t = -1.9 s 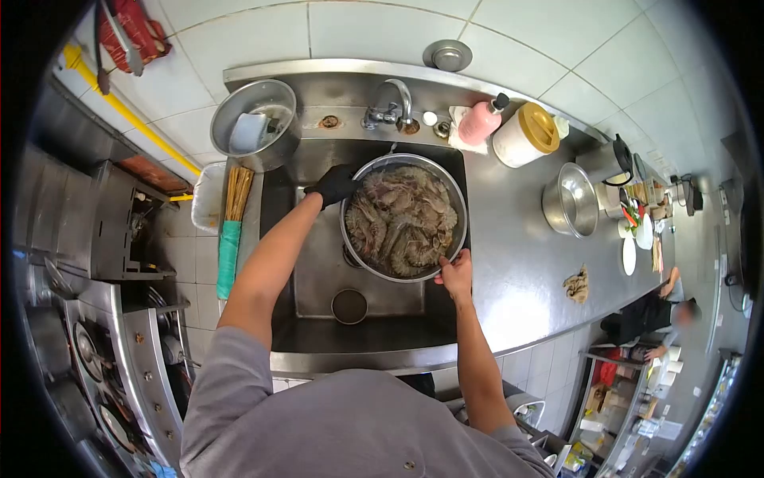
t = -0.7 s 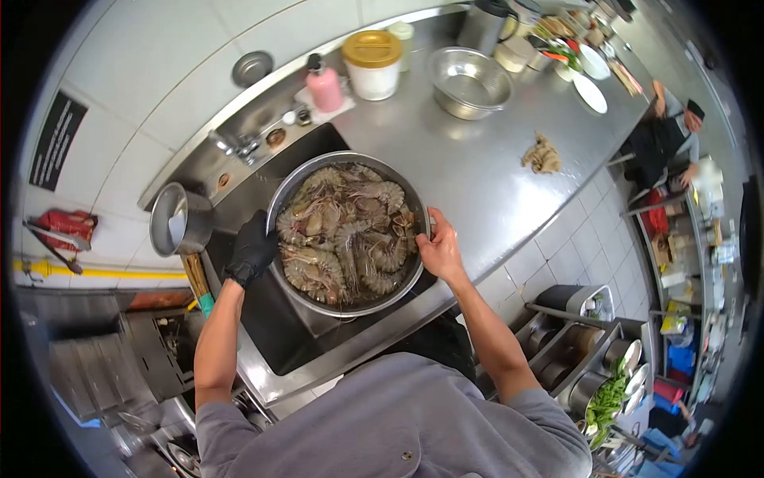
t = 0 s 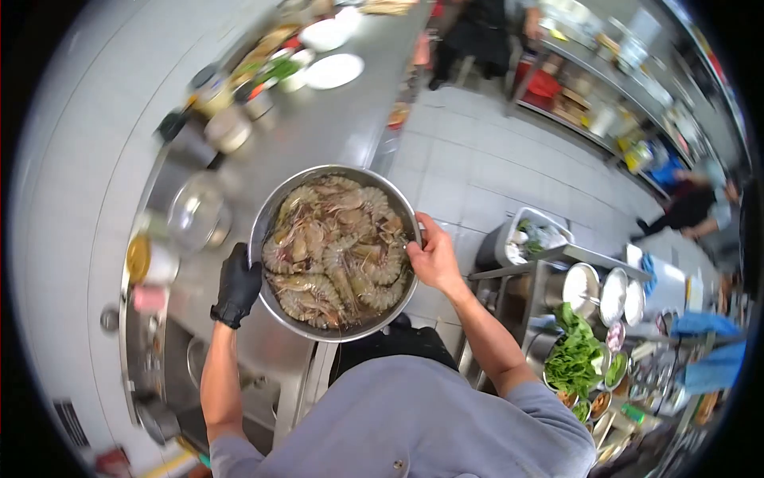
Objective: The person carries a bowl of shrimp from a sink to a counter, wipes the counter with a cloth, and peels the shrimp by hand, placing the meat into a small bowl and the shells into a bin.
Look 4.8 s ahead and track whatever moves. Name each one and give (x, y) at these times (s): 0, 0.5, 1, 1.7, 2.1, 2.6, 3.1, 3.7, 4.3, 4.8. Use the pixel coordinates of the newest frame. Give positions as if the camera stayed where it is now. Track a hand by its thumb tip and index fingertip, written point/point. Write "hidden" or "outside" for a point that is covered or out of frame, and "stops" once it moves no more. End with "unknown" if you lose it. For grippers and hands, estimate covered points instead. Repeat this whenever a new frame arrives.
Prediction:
large steel bowl of shrimp: (335, 253) (495, 139) (580, 151) (610, 208) (616, 236) (623, 269) (628, 286) (619, 290) (617, 291) (613, 293)
left hand: (255, 261)/(253, 254) (452, 95)/(453, 91) (567, 112)/(568, 112) (623, 181)/(625, 183) (634, 221)/(636, 225) (645, 261)/(645, 264) (656, 279)/(651, 285) (647, 280)/(644, 279) (647, 280)/(645, 277) (649, 274)/(644, 278)
right hand: (415, 243)/(412, 216) (540, 179)/(546, 168) (596, 189)/(603, 191) (614, 219)/(619, 230) (619, 235)/(622, 248) (626, 262)/(627, 272) (633, 277)/(632, 285) (641, 274)/(643, 280) (637, 272)/(638, 281) (630, 271)/(631, 281)

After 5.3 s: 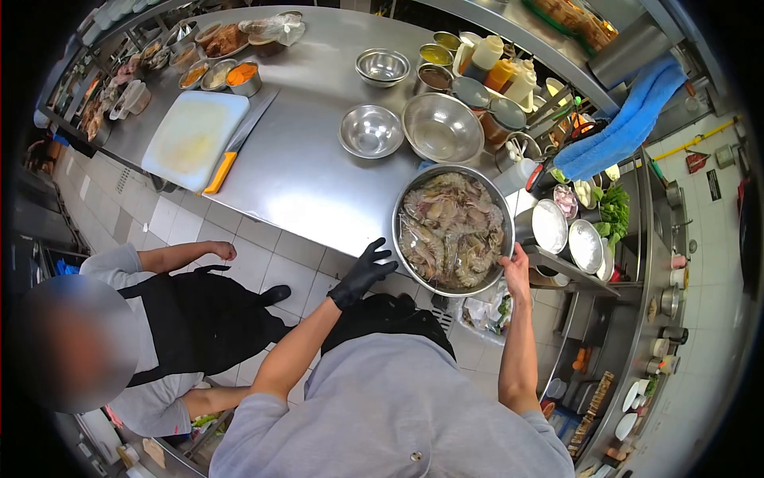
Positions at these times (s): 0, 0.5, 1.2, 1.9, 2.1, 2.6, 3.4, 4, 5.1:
large steel bowl of shrimp: (454, 229) (431, 234) (419, 233) (419, 234) (421, 232) (437, 220) stops
crumpled blue cloth: (426, 165) (426, 165) (460, 177) (499, 234) (497, 227) (462, 292) (344, 180) (364, 239) (484, 315)
left hand: (395, 263)/(382, 240) (395, 277)/(384, 254) (379, 284)/(369, 266) (384, 281)/(371, 265) (385, 278)/(372, 261) (413, 265)/(395, 250) (307, 329)/(286, 311) (350, 318)/(343, 301) (485, 341)/(486, 314)
right hand: (501, 260)/(501, 242) (479, 271)/(483, 253) (478, 192)/(475, 183) (493, 269)/(498, 251) (484, 253)/(492, 236) (460, 304)/(455, 293) (324, 171)/(325, 159) (394, 282)/(382, 268) (493, 323)/(491, 323)

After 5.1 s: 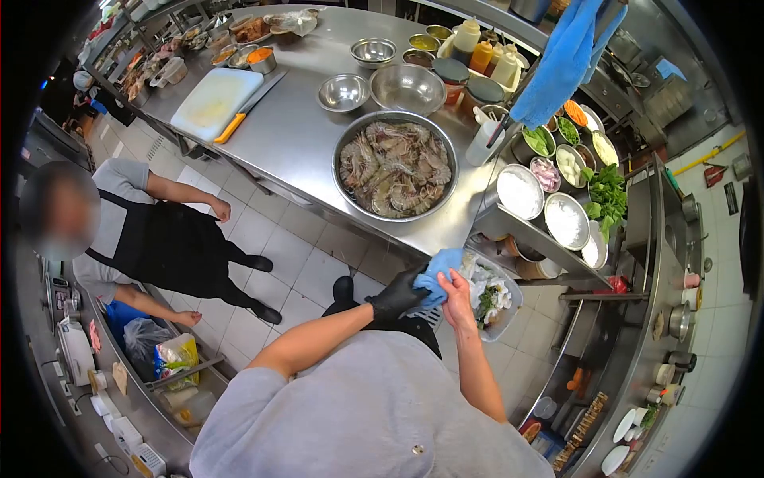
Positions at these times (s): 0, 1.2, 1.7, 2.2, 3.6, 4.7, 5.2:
crumpled blue cloth: (438, 275) (309, 169) stops
left hand: (428, 293)/(432, 265) (296, 195)/(300, 192) (297, 225)/(293, 214) (323, 255)/(319, 237) (360, 383)/(354, 363) (417, 383)/(410, 374) (469, 390)/(459, 381)
right hand: (438, 274)/(437, 275) (441, 283)/(442, 281) (441, 283)/(443, 281) (447, 308)/(447, 306) (478, 408)/(479, 407) (504, 437)/(503, 436) (526, 434)/(524, 432)

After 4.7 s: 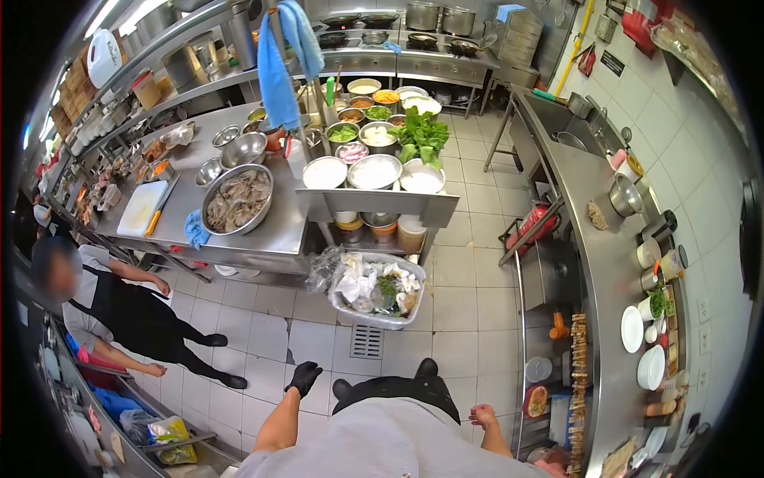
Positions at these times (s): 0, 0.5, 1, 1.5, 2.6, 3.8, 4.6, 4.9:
left hand: (321, 370)/(317, 366) (375, 364)/(367, 359) (386, 361)/(378, 363) (405, 324)/(402, 327) (484, 251)/(480, 251) (494, 296)/(490, 295) (468, 392)/(466, 396) (453, 428)/(453, 427)
right hand: (473, 410)/(471, 410) (507, 399)/(504, 398) (532, 342)/(531, 341) (537, 200)/(536, 199) (557, 145)/(559, 146) (547, 94)/(546, 89) (457, 207)/(457, 208) (449, 242)/(450, 237)

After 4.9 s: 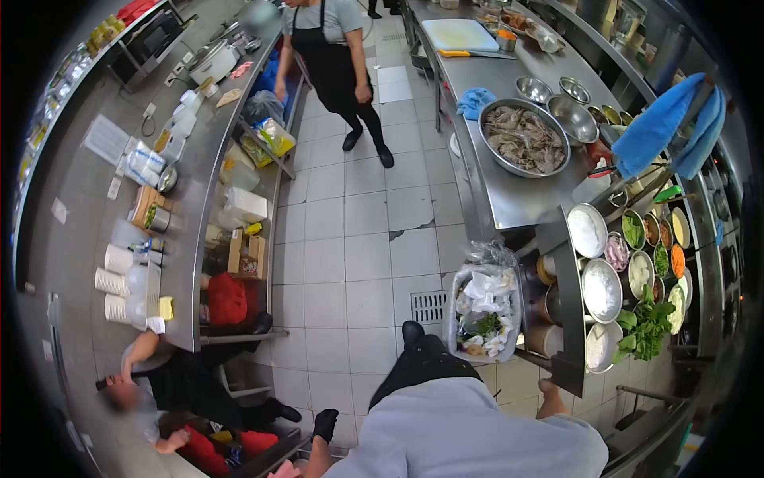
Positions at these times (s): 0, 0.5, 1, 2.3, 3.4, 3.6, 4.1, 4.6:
crumpled blue cloth: (475, 103) (475, 103) (475, 103) (473, 151) (564, 191) stops
left hand: (335, 411)/(337, 410) (314, 320)/(314, 318) (334, 148)/(336, 150) (416, 76)/(419, 80) (476, 84)/(480, 87) (485, 88)/(489, 90) (507, 86)/(516, 81) (512, 86)/(515, 86)
right hand: (539, 380)/(544, 379) (495, 342)/(500, 344) (440, 129)/(445, 120) (466, 154)/(479, 143) (560, 187)/(567, 187) (549, 154)/(558, 151) (540, 155)/(550, 156) (539, 143)/(548, 149)

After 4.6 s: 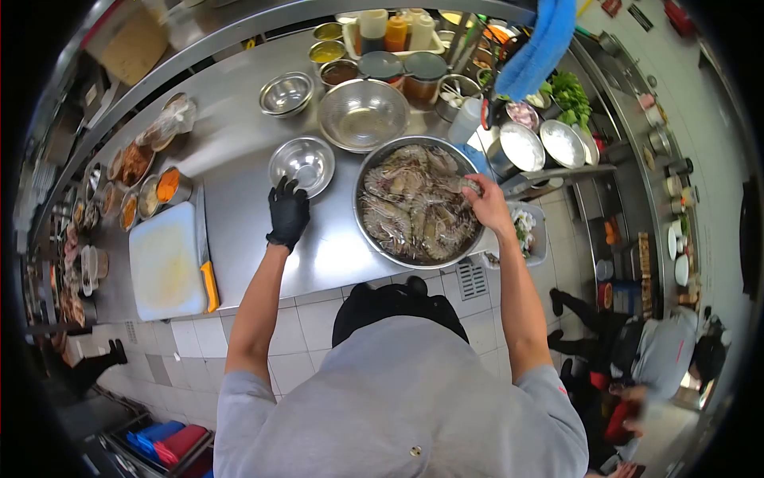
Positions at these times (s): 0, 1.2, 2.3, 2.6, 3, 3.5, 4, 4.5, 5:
large steel bowl of shrimp: (420, 202) (421, 202) (463, 214) stops
small steel bowl: (301, 166) (308, 194) stops
single raw shrimp: (460, 184) (470, 197) (513, 198) (524, 193) (530, 193) (550, 184) (565, 185) (588, 196) (598, 205)
left hand: (304, 201)/(304, 195) (369, 228)/(355, 204) (440, 257)/(422, 237) (442, 256)/(414, 235) (489, 212)/(485, 187) (550, 197)/(539, 179) (567, 195)/(557, 184) (590, 204)/(582, 197) (597, 212)/(586, 204)
right hand: (465, 191)/(468, 178) (477, 204)/(479, 190) (520, 203)/(520, 190) (532, 196)/(531, 186) (537, 194)/(534, 183) (553, 189)/(548, 178) (571, 186)/(566, 180) (594, 194)/(587, 188) (601, 204)/(594, 207)

